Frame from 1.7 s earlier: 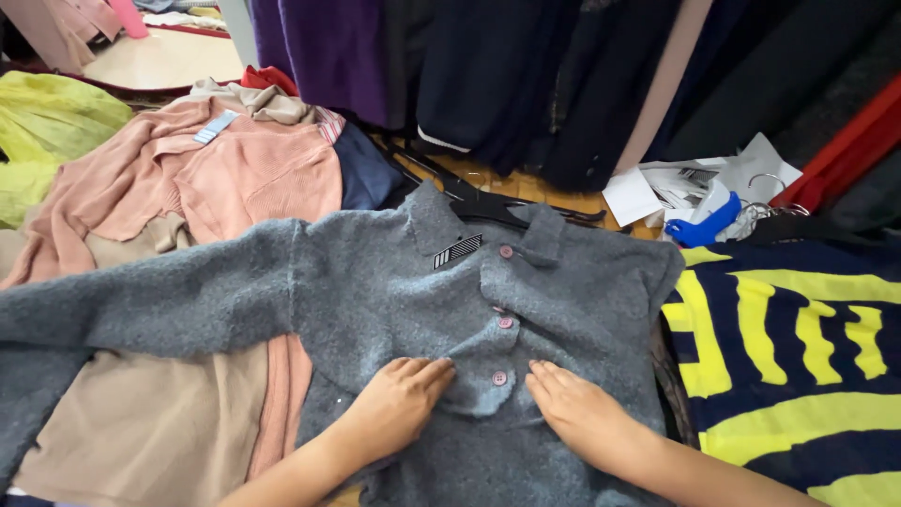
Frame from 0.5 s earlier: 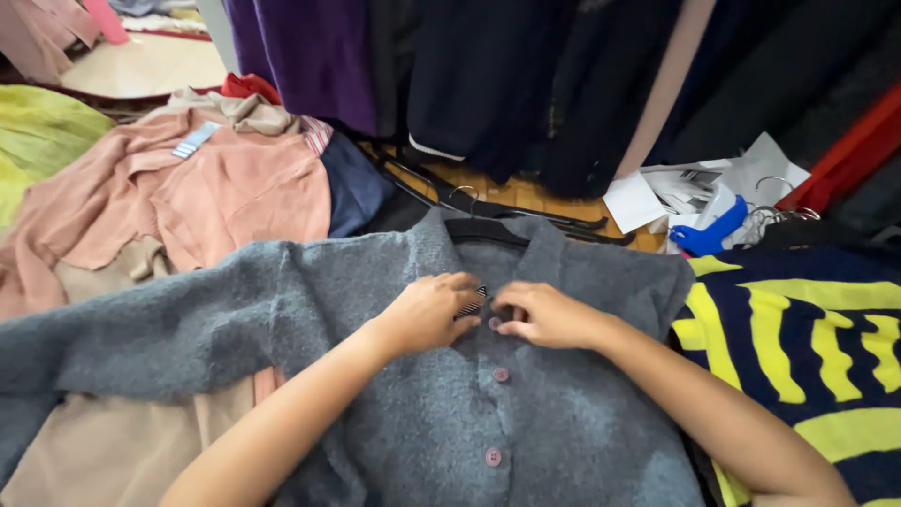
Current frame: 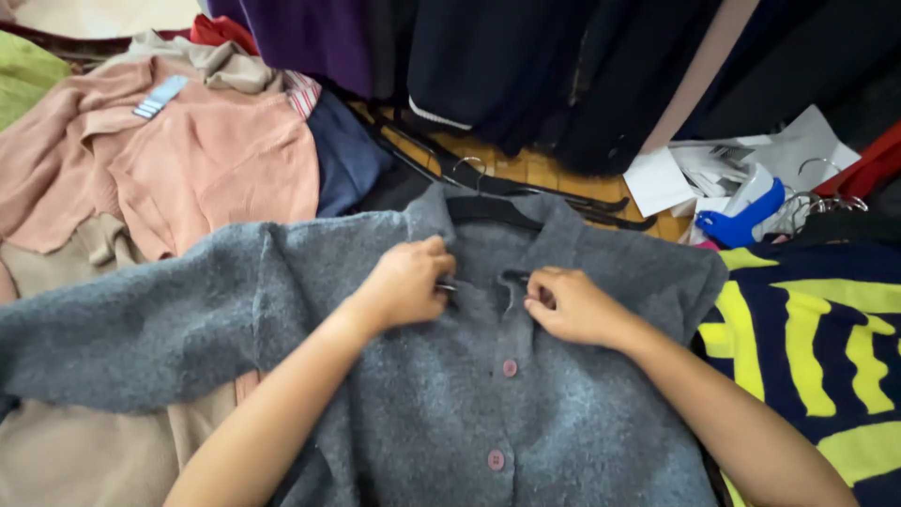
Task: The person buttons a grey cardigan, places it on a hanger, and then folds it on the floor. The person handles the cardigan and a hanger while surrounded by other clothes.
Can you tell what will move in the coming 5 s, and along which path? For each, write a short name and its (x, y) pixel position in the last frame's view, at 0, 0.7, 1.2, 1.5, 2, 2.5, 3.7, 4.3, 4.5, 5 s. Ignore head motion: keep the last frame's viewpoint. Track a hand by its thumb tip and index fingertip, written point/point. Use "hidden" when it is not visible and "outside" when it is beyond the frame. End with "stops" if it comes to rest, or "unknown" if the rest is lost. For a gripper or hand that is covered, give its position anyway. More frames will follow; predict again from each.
grey knit cardigan: (486, 369) (481, 383) (483, 384) (485, 385) (477, 384) (478, 380) (481, 388) (484, 392) (484, 393) (480, 378)
left hand: (440, 297)/(447, 278) (485, 389)/(499, 360) (480, 390)/(489, 370) (484, 373)/(494, 358) (486, 372)/(485, 367) (489, 371)/(490, 364) (494, 376)/(486, 384) (488, 376)/(488, 379) (493, 375)/(489, 362) (500, 323)/(480, 278)
right hand: (526, 306)/(535, 301) (515, 356)/(524, 358) (519, 378)/(527, 376) (500, 366)/(503, 364) (499, 367)/(499, 365) (502, 374)/(498, 367) (507, 372)/(505, 363) (504, 381)/(509, 374) (507, 357)/(515, 378) (520, 280)/(514, 255)

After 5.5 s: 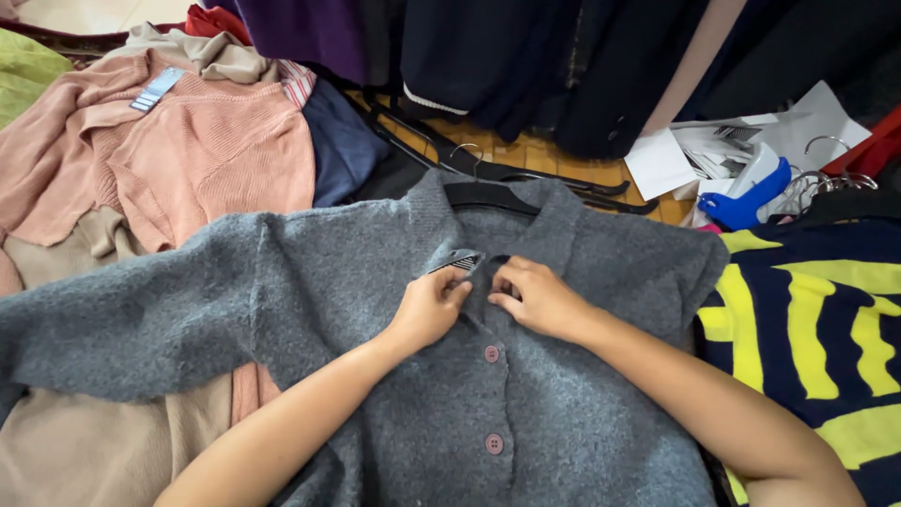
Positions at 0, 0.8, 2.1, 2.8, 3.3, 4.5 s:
left hand: (472, 288)/(473, 281) (472, 274)/(477, 272) (493, 300)/(487, 294) (481, 286)/(486, 288) (450, 272)/(457, 253) (483, 244)/(497, 222)
right hand: (493, 298)/(496, 289) (492, 286)/(493, 276) (492, 286)/(497, 285) (497, 302)/(495, 277) (537, 265)/(534, 242) (511, 235)/(508, 223)

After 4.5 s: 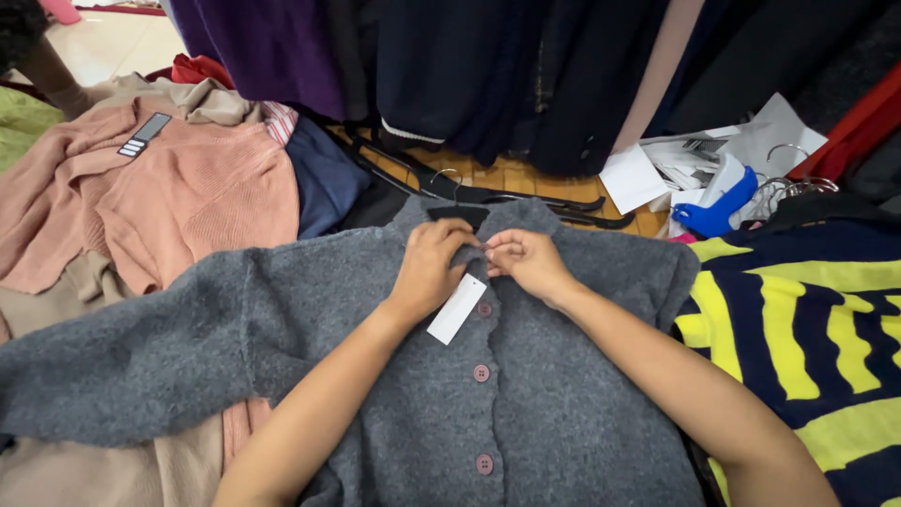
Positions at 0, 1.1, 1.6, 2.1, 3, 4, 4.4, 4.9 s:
left hand: (464, 267)/(476, 245) (470, 257)/(472, 251) (476, 264)/(471, 255) (478, 268)/(474, 263) (478, 276)/(468, 271) (476, 269)/(466, 263) (476, 270)/(471, 260) (433, 241)/(449, 245)
right hand: (492, 257)/(489, 245) (486, 258)/(486, 247) (487, 257)/(484, 247) (482, 266)/(486, 255) (483, 274)/(490, 266) (493, 267)/(486, 255) (481, 266)/(485, 262) (496, 261)/(494, 253)

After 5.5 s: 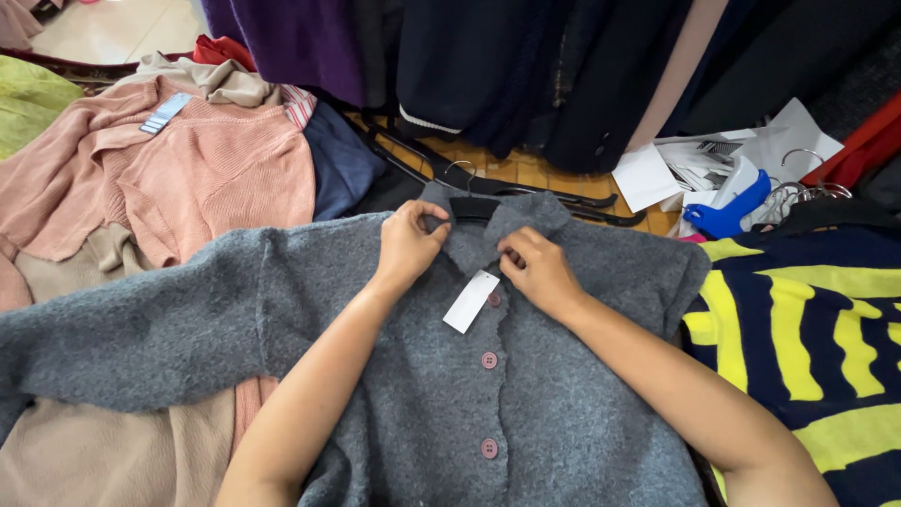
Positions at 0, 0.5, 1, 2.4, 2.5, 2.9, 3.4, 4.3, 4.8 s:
black hanger with metal hook: (472, 207) (472, 207) (472, 207) (472, 207) (472, 210) (477, 192) (473, 203) (473, 203) (462, 176)
left hand: (448, 228)/(443, 218) (480, 264)/(479, 232) (489, 271)/(461, 238) (432, 219)/(405, 210) (427, 234)/(396, 223) (423, 225)/(401, 205) (418, 224)/(399, 211) (414, 227)/(394, 212) (369, 205)/(345, 197)
right hand: (503, 257)/(498, 249) (514, 250)/(513, 225) (528, 271)/(530, 271) (536, 239)/(544, 226) (541, 246)/(553, 225) (516, 220)/(528, 206) (481, 294)/(454, 267) (479, 308)/(481, 294) (569, 223)/(578, 206)

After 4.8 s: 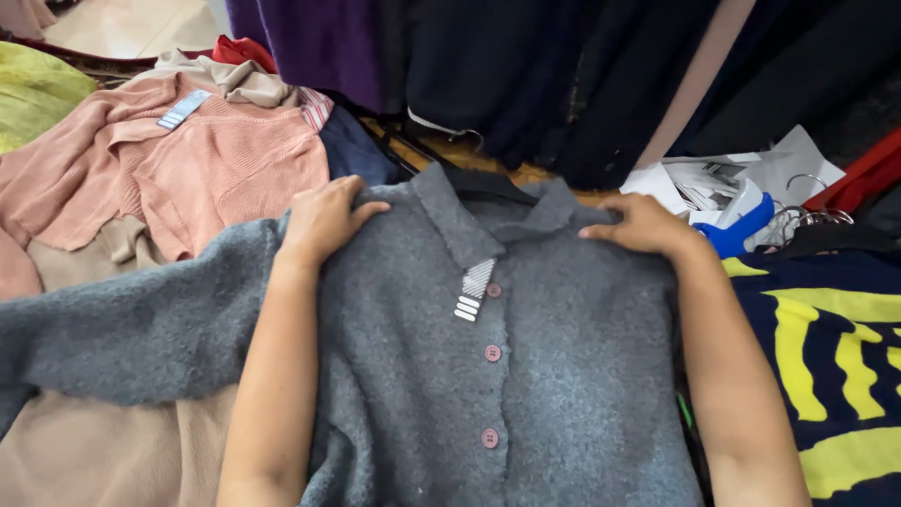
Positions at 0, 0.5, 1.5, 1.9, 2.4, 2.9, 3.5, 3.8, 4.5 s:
grey knit cardigan: (481, 359) (478, 358) (483, 353) (475, 349) (471, 326) (487, 323) (508, 337) (524, 335) (572, 332)
black hanger with metal hook: (479, 183) (480, 182) (472, 168) (474, 180) (484, 186) (487, 208) stops
left hand: (386, 207)/(362, 199) (388, 208)/(364, 201) (380, 206)/(358, 200) (582, 253)/(588, 218) (711, 242)/(674, 248) (679, 165)/(641, 198) (773, 242)/(749, 234) (764, 215)/(739, 224) (792, 298)/(765, 283)
right hand: (582, 234)/(590, 218) (524, 268)/(511, 253) (676, 230)/(685, 221) (663, 259)/(658, 235) (663, 250)/(678, 236) (672, 252)/(684, 266) (779, 250)/(775, 270) (770, 425)/(766, 422) (891, 414)/(893, 422)

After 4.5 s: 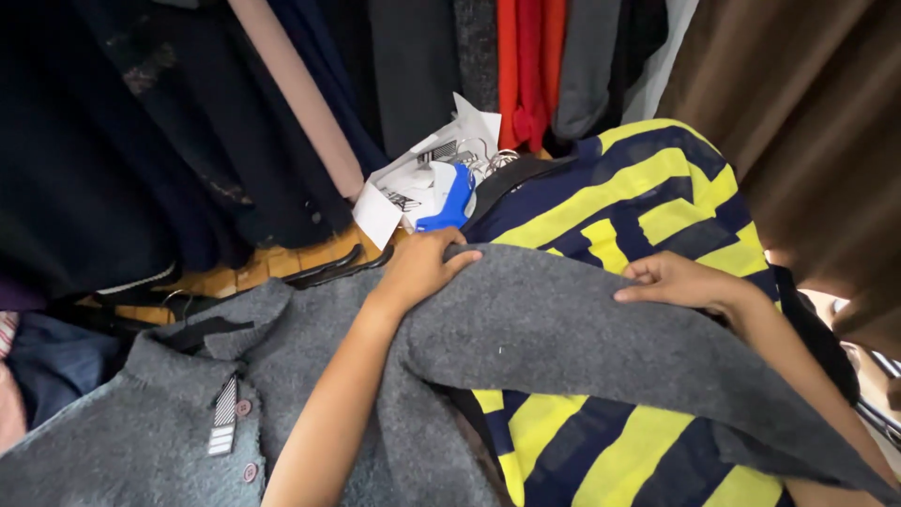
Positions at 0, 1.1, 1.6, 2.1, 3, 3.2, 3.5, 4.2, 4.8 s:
grey knit cardigan: (310, 408) (184, 492) (221, 476) (246, 487) outside outside outside outside outside
left hand: (479, 256)/(465, 250) (411, 308)/(389, 235) (84, 482)/(68, 464) (91, 488)/outside outside outside outside outside outside
right hand: (616, 297)/(623, 302) (400, 277)/(382, 252) (306, 358)/(308, 343) (343, 323)/(374, 316) outside outside outside outside outside

